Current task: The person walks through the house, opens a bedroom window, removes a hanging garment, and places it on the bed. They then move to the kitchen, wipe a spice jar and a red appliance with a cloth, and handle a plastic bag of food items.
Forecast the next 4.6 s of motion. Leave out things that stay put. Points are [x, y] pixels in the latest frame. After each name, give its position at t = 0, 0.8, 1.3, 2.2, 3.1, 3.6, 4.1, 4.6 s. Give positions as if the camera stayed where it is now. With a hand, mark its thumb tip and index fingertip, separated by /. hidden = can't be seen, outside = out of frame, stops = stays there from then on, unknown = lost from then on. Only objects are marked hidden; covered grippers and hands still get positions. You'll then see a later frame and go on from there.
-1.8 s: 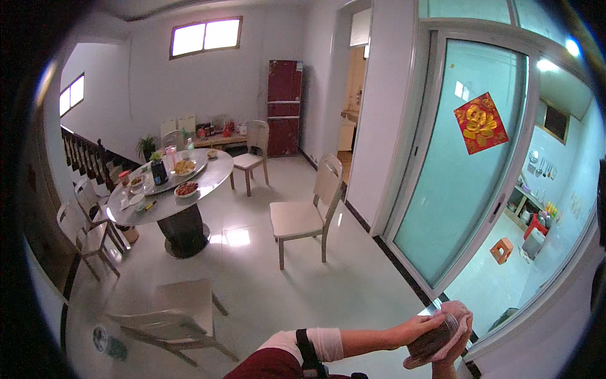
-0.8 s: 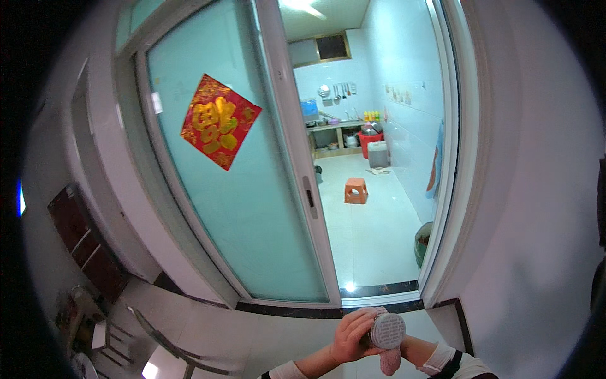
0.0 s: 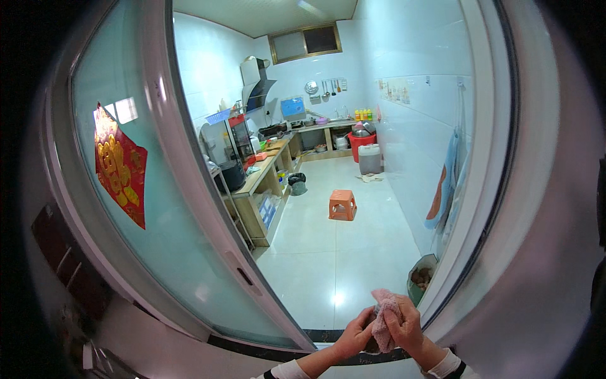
small clear spice jar with silver lid: [375, 334] [371, 220] [336, 172] [269, 176] [180, 192] stops
pink cloth: [384, 320] [377, 201] [342, 164] [284, 186] [252, 185] stops
clear plastic bag of dried red chilies: hidden [204, 171] [204, 171] [204, 171] [204, 171] [204, 171] [203, 170] [207, 146]
left hand: [378, 320]/[378, 306] [372, 207]/[375, 209] [342, 174]/[329, 163] [273, 177]/[264, 167] [183, 190]/[174, 191] [181, 192]/[171, 192] [197, 177]/[194, 175] [199, 165]/[192, 171]
right hand: [386, 312]/[386, 299] [383, 194]/[375, 196] [338, 158]/[329, 161] [270, 187]/[272, 190] [251, 182]/[254, 181] [220, 157]/[219, 159] [205, 163]/[204, 165] [211, 147]/[209, 146]

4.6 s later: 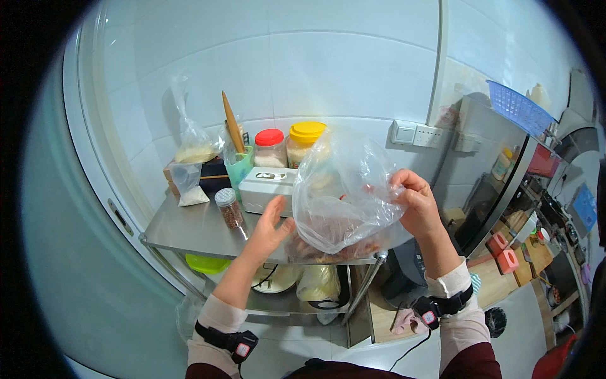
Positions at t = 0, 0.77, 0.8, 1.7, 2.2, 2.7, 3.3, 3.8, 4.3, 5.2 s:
clear plastic bag of dried red chilies: [341, 204] [286, 328] [285, 328] outside outside outside outside outside outside outside
left hand: [293, 215]/[286, 196] [227, 275]/[228, 273] [225, 278]/[226, 277] outside outside outside outside outside unknown
right hand: [398, 197]/[394, 189] [379, 322]/[381, 309] [373, 329]/[375, 318] outside outside outside outside outside outside outside

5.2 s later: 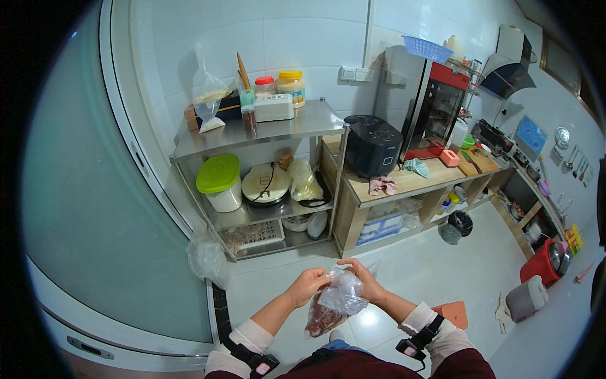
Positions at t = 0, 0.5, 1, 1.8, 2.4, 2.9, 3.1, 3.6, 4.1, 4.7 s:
small clear spice jar with silver lid: [249, 117] [249, 117] [249, 117] [249, 117] [249, 117] [249, 117] [249, 117] [249, 117] [250, 120] [274, 108]
clear plastic bag of dried red chilies: [336, 301] [344, 281] [346, 287] [347, 270] [309, 233] [301, 205] [313, 192] hidden hidden hidden
left hand: [332, 278]/[336, 279] [350, 285]/[338, 255] [333, 272]/[331, 253] [344, 260]/[341, 252] [297, 211]/[297, 220] [303, 190]/[303, 198] [312, 180]/[311, 181] [248, 130]/[230, 122] [251, 124]/[241, 120] [313, 155]/[314, 147]
right hand: [340, 283]/[339, 270] [342, 274]/[342, 262] [345, 271]/[337, 267] [337, 247]/[331, 254] [318, 248]/[311, 231] [313, 228]/[317, 228] [320, 206]/[321, 208] [317, 201]/[323, 196] [341, 212]/[341, 216] [371, 202]/[373, 198]

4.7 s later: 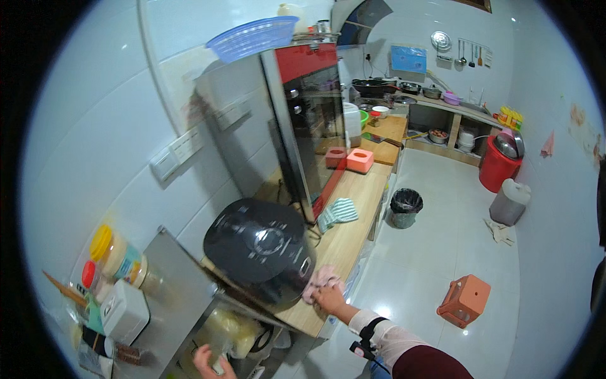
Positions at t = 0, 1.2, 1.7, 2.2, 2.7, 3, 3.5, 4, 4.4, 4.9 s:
pink cloth: [322, 281] [444, 187] [454, 161] [440, 138] [414, 125] [396, 117] [386, 116] [407, 110] [412, 119] [412, 120]
clear jar with red lid: [375, 117] [375, 117] [375, 117] [375, 117] [375, 117] [375, 117] [375, 118] [401, 121] [403, 128] [408, 127]
left hand: [218, 359]/[209, 350] [447, 189]/[446, 187] [454, 162]/[452, 161] [440, 137]/[439, 137] [410, 131]/[409, 133] [406, 132]/[404, 134] [406, 137]/[405, 140] [407, 121]/[395, 126] [406, 128]/[399, 134] [416, 129]/[403, 130]
right hand: [318, 303]/[318, 296] [449, 185]/[443, 189] [454, 161]/[451, 166] [440, 139]/[438, 144] [409, 125]/[406, 129] [389, 120]/[382, 118] [379, 121]/[372, 117] [401, 115]/[395, 120] [405, 124]/[405, 127] [406, 128]/[399, 127]

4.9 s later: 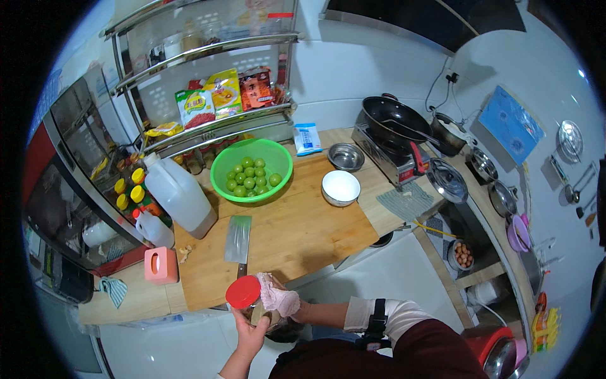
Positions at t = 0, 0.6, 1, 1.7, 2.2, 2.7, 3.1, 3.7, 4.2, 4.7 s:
pink cloth: [277, 298] [292, 293] [302, 268] [371, 205] [370, 223] [364, 172] [341, 170] [344, 174] [326, 193] [324, 231]
clear jar with red lid: [250, 301] [267, 291] [276, 248] [354, 192] [359, 204] [350, 121] [253, 19] [256, 29] stops
left hand: [266, 318]/[242, 294] [282, 312]/[255, 281] [293, 267]/[265, 241] [372, 215]/[338, 182] [365, 220]/[355, 173] [354, 147]/[339, 103] [266, 32]/[237, 17] [268, 35]/[239, 24] [266, 115]/[251, 100] [243, 280]/[232, 283]
right hand: [272, 290]/[254, 277] [279, 262]/[266, 263] [299, 243]/[289, 233] [370, 183]/[356, 178] [347, 187]/[334, 191] [352, 141]/[342, 152] [343, 155]/[335, 173] [335, 157]/[328, 171] [325, 178]/[318, 191] [320, 213]/[312, 225]

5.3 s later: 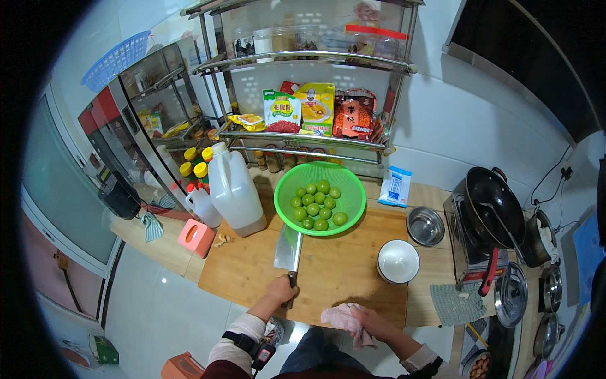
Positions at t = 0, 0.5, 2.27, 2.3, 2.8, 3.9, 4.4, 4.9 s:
pink cloth: [347, 322] [339, 320] [140, 272] [137, 266] [114, 195] [121, 190] [117, 179] [108, 136]
left hand: [298, 288]/[288, 284] [315, 313]/[312, 312] [130, 258]/[135, 256] [128, 251]/[133, 250] [106, 181]/[110, 180] [126, 175]/[132, 181] [110, 168]/[113, 165] [102, 138]/[99, 132]
right hand: [353, 307]/[344, 311] [339, 313]/[341, 306] [141, 269]/[143, 261] [142, 265]/[144, 258] [119, 192]/[124, 189] [112, 169]/[115, 164] [126, 166]/[130, 163] [118, 131]/[116, 122]

